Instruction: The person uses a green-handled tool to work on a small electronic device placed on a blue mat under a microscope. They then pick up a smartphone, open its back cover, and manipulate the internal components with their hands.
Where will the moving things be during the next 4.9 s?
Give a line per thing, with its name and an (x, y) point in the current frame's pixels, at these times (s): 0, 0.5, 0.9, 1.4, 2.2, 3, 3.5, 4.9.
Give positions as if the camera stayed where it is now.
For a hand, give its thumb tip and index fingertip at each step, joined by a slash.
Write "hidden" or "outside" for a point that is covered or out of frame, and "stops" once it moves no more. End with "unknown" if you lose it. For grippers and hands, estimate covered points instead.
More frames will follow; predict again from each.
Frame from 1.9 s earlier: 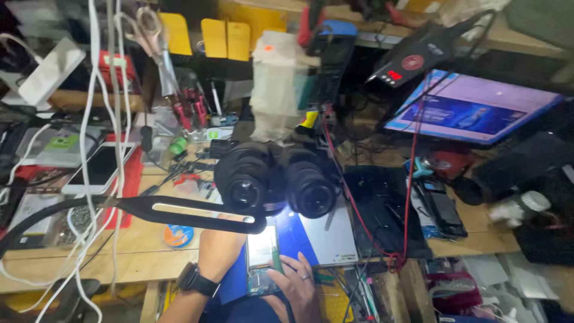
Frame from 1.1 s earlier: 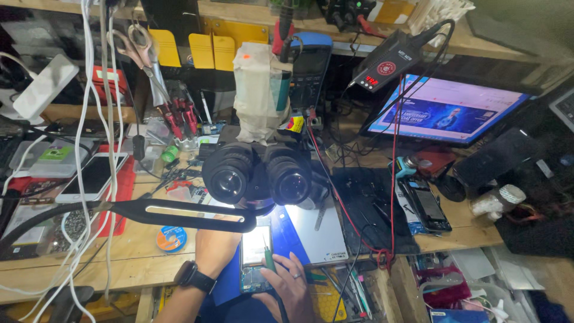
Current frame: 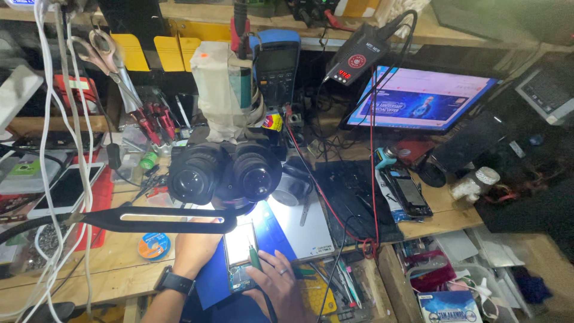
green-handled soldering iron: (256, 261) (255, 258) (253, 257) (250, 259) (247, 259) (249, 261) (261, 266) (265, 232)
opened smartphone with exposed internals: (241, 257) (240, 254) (239, 252) (237, 254) (235, 254) (229, 258) (231, 260) (234, 254)
right hand: (247, 294)/(250, 269) (246, 292)/(249, 266) (243, 290)/(247, 264) (241, 291)/(243, 265) (238, 292)/(241, 267) (235, 294)/(244, 269) (252, 272)/(252, 250) (253, 231)/(256, 224)

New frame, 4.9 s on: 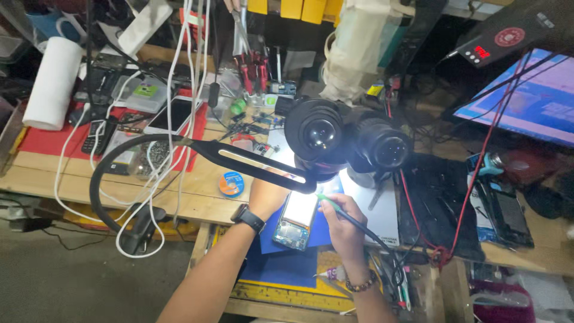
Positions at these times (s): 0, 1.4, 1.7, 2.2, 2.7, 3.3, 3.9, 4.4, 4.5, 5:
green-handled soldering iron: (335, 207) (334, 211) (335, 211) (333, 211) (333, 211) (330, 218) (315, 220) stops
right hand: (324, 203)/(328, 197) (319, 200)/(324, 197) (319, 201)/(323, 198) (318, 201)/(323, 197) (317, 201)/(322, 198) (315, 216)/(319, 205) (297, 250)/(305, 221) stops

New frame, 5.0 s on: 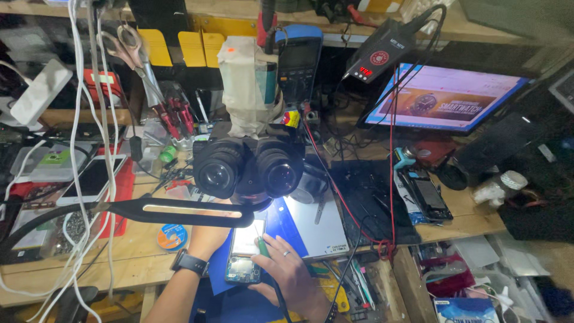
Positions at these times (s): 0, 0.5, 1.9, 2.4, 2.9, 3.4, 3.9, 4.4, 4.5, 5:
green-handled soldering iron: (264, 249) (263, 250) (285, 226) (281, 230) (281, 231) (280, 234) (280, 234) (280, 234) (282, 233) (291, 223)
right hand: (253, 288)/(255, 256) (253, 290)/(253, 256) (266, 221)/(268, 219) (263, 224)/(266, 221) (263, 226)/(267, 223) (262, 228)/(266, 224) (262, 228)/(266, 223) (263, 228)/(267, 223) (265, 226)/(268, 221) (269, 219)/(273, 219)

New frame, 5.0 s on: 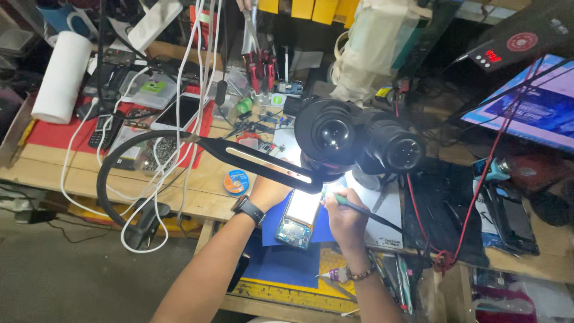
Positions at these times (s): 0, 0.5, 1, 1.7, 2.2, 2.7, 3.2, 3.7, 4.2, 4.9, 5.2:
green-handled soldering iron: (350, 205) (343, 205) (340, 208) (339, 208) stops
right hand: (329, 194)/(332, 195) (324, 194)/(329, 196) (320, 194)/(326, 194) stops

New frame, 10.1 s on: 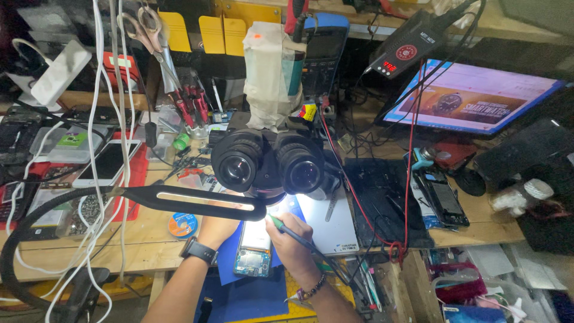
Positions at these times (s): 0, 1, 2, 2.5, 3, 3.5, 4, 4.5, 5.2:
green-handled soldering iron: (286, 231) (287, 228) (312, 239) (368, 132) (341, 126) (337, 120) (406, 194) (300, 247) (283, 253)
left hand: (243, 205)/(241, 201) (244, 204)/(242, 198) (244, 201)/(246, 197) (247, 202)/(245, 202) (248, 202)/(245, 202) (248, 200)/(246, 197) (242, 195)/(243, 192) (245, 196)/(243, 201) (163, 287)/(166, 279)
right hand: (267, 220)/(273, 221) (267, 218)/(274, 219) (290, 233)/(295, 228) (355, 121)/(355, 122) (319, 118)/(323, 114) (307, 122)/(314, 115) (403, 189)/(408, 190) (295, 250)/(294, 240) (270, 274)/(274, 250)

